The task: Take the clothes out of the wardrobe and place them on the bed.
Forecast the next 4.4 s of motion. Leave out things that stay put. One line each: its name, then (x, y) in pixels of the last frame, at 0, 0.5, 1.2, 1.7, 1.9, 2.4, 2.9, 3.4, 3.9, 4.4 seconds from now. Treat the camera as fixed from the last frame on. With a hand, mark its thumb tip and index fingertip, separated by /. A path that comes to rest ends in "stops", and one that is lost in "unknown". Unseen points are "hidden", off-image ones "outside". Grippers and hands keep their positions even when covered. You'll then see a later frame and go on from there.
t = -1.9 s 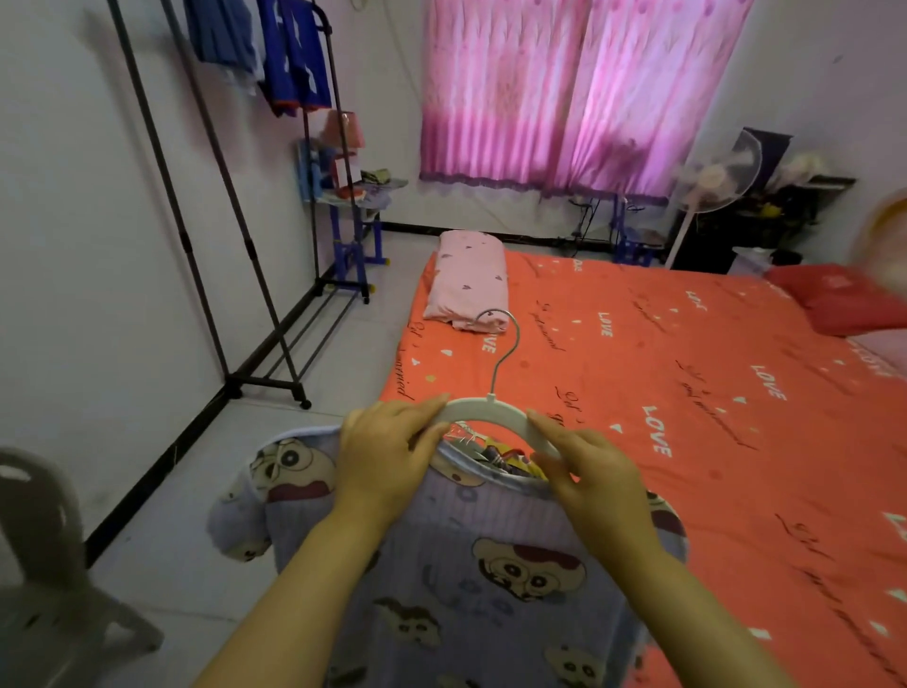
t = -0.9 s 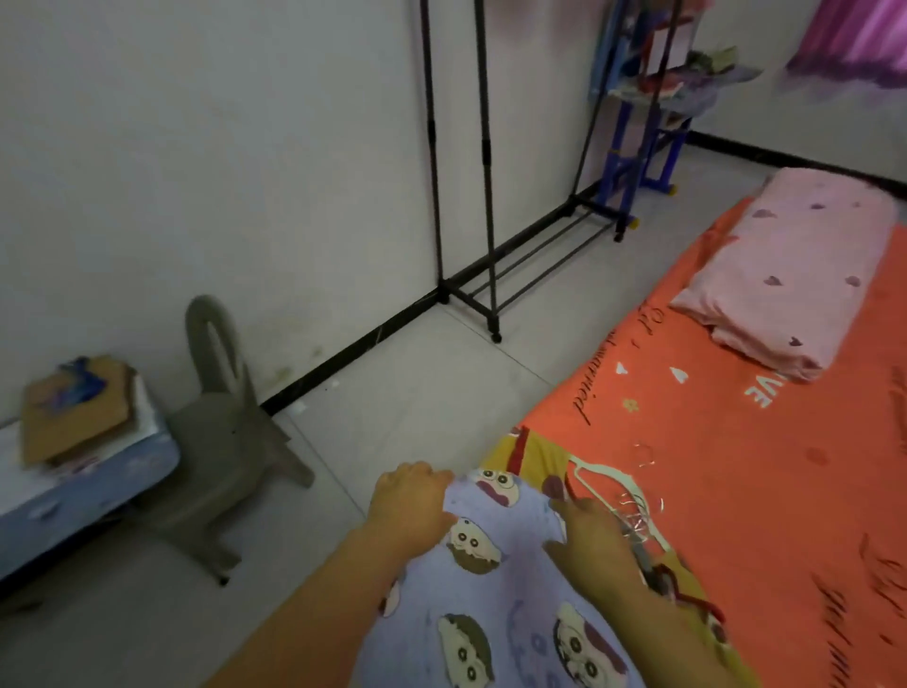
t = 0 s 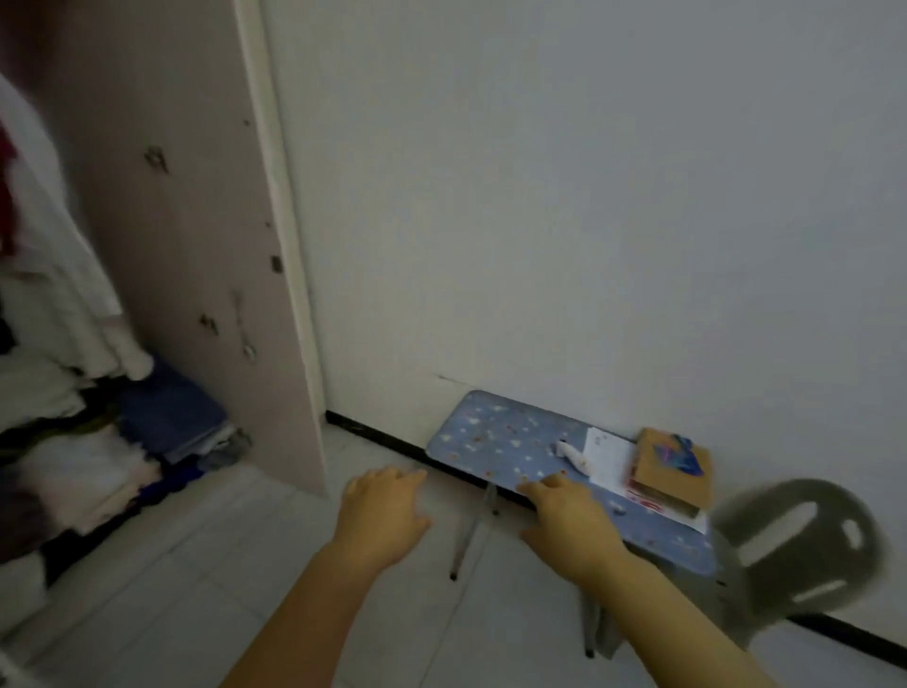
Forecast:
red top on gray hanger: (6, 184) (6, 184) (6, 184) (6, 184) (6, 184) (6, 184) outside outside outside (28, 231)
left hand: (438, 503)/(428, 455) (116, 462)/(99, 429) (54, 324)/(28, 304) (4, 273)/outside outside outside outside outside outside outside
right hand: (515, 520)/(513, 473) (227, 437)/(229, 400) (146, 309)/(139, 297) (68, 261)/(61, 246) (32, 240)/(21, 224) outside outside outside outside (32, 206)/(20, 186)

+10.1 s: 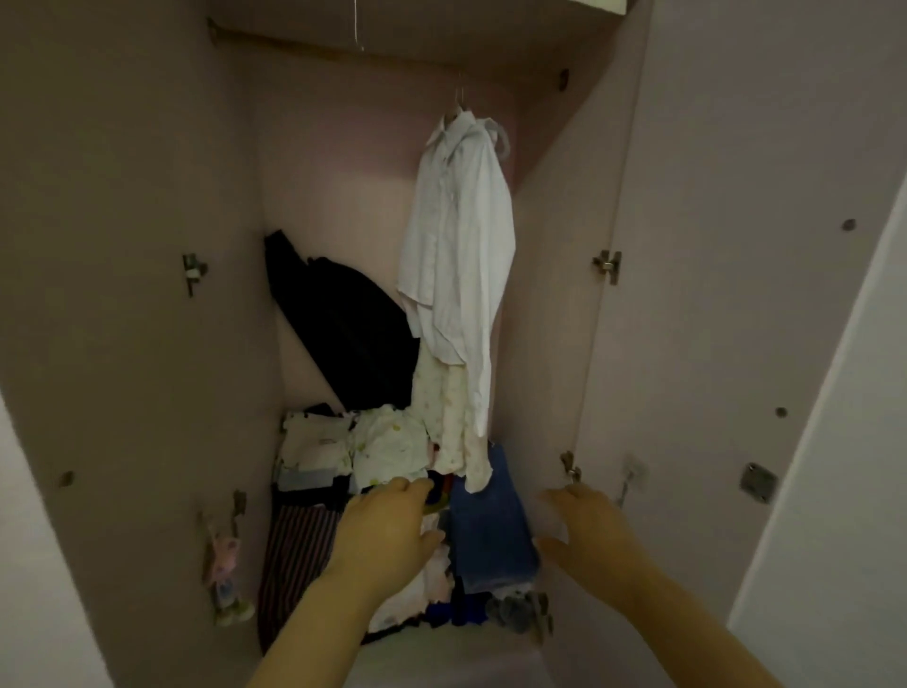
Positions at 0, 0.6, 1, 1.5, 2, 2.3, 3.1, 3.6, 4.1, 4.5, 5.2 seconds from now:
white collared shirt on hanger: (461, 248) (461, 248) (461, 248) (468, 222) (467, 209) (461, 250) (551, 465) outside hidden hidden hidden
left hand: (449, 515)/(440, 468) (422, 308)/(414, 282) (430, 217)/(418, 194) (433, 160)/(424, 142) (419, 135)/(413, 116) (432, 172)/(428, 146) (540, 353)/(544, 342) (704, 652)/(727, 625) unknown
right hand: (533, 522)/(529, 487) (447, 295)/(445, 270) (434, 192)/(429, 166) (454, 123)/(451, 104) (462, 99)/(465, 96) (453, 175)/(450, 160) (565, 340)/(567, 340) outside/(774, 670) unknown

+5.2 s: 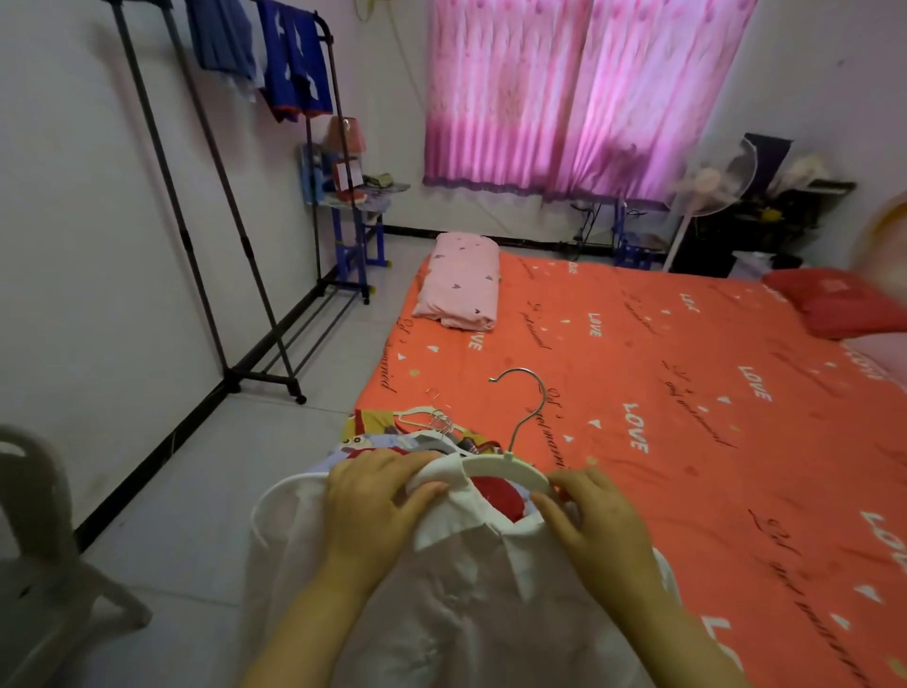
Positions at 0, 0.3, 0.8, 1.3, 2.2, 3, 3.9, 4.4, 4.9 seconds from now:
white collared shirt on hanger: (461, 610) (442, 510) (432, 474) (419, 494) hidden hidden hidden hidden hidden
left hand: (443, 473)/(438, 457) (425, 414)/(418, 407) (412, 415)/(401, 394) (396, 437)/(384, 421) unknown
right hand: (536, 498)/(538, 490) (490, 436)/(494, 430) (454, 415)/(458, 404) (436, 446)/(434, 433) unknown

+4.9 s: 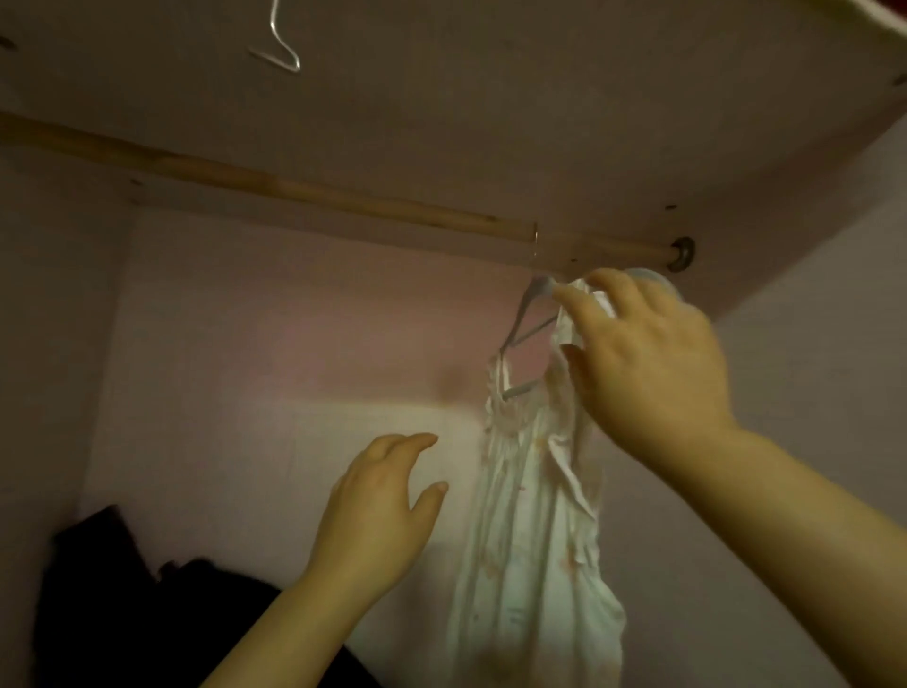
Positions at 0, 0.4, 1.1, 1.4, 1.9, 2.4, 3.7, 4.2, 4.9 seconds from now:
cream floral sleeveless dress on hanger: (539, 525) (557, 522) (573, 487) (566, 538) outside outside hidden hidden hidden
left hand: (442, 472)/(435, 417) (483, 480)/(477, 429) (458, 432)/(450, 383) (502, 381)/(467, 312) (585, 602)/(540, 490) unknown
right hand: (573, 339)/(565, 288) (593, 329)/(617, 266) (558, 316)/(558, 260) (571, 363)/(585, 287) (617, 610)/(630, 492) unknown

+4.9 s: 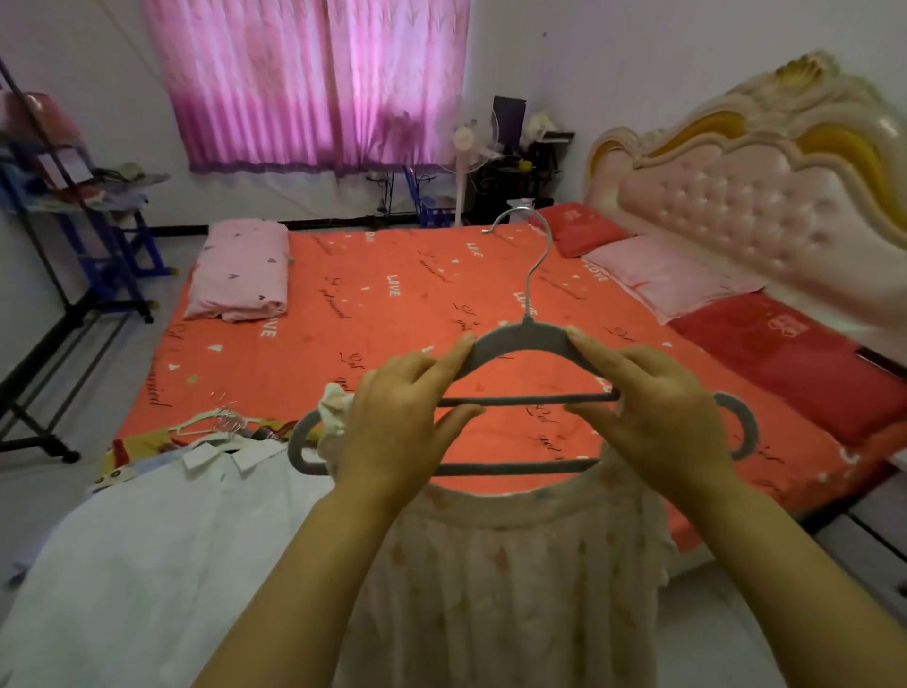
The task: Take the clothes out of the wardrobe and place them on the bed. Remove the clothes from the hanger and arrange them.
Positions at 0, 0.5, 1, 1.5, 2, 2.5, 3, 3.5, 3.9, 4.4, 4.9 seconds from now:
white collared shirt on hanger: (163, 567) (163, 567) (163, 567) (163, 567) (163, 567) (163, 567) (163, 567) (228, 569) (210, 529) (186, 515) (309, 573)
cream floral sleeveless dress on hanger: (503, 589) (459, 410) (464, 363) (434, 403) (431, 450) (438, 440) stops
left hand: (477, 406)/(466, 336) (446, 306)/(438, 268) (438, 291)/(429, 265) (403, 350)/(391, 332) (397, 415)/(385, 402) (362, 389)/(348, 377) (237, 428)/(221, 414) (179, 481)/(169, 466) (162, 438)/(153, 423) (159, 411)/(163, 390) (345, 421)/(356, 393)
right hand: (568, 404)/(574, 325) (503, 301)/(502, 257) (474, 293)/(471, 260) (435, 340)/(432, 317) (429, 408)/(426, 394) (390, 384)/(384, 369) (280, 420)/(277, 410) (235, 444)/(238, 442) (211, 423)/(203, 421) (182, 407)/(174, 384) (389, 445)/(385, 398)

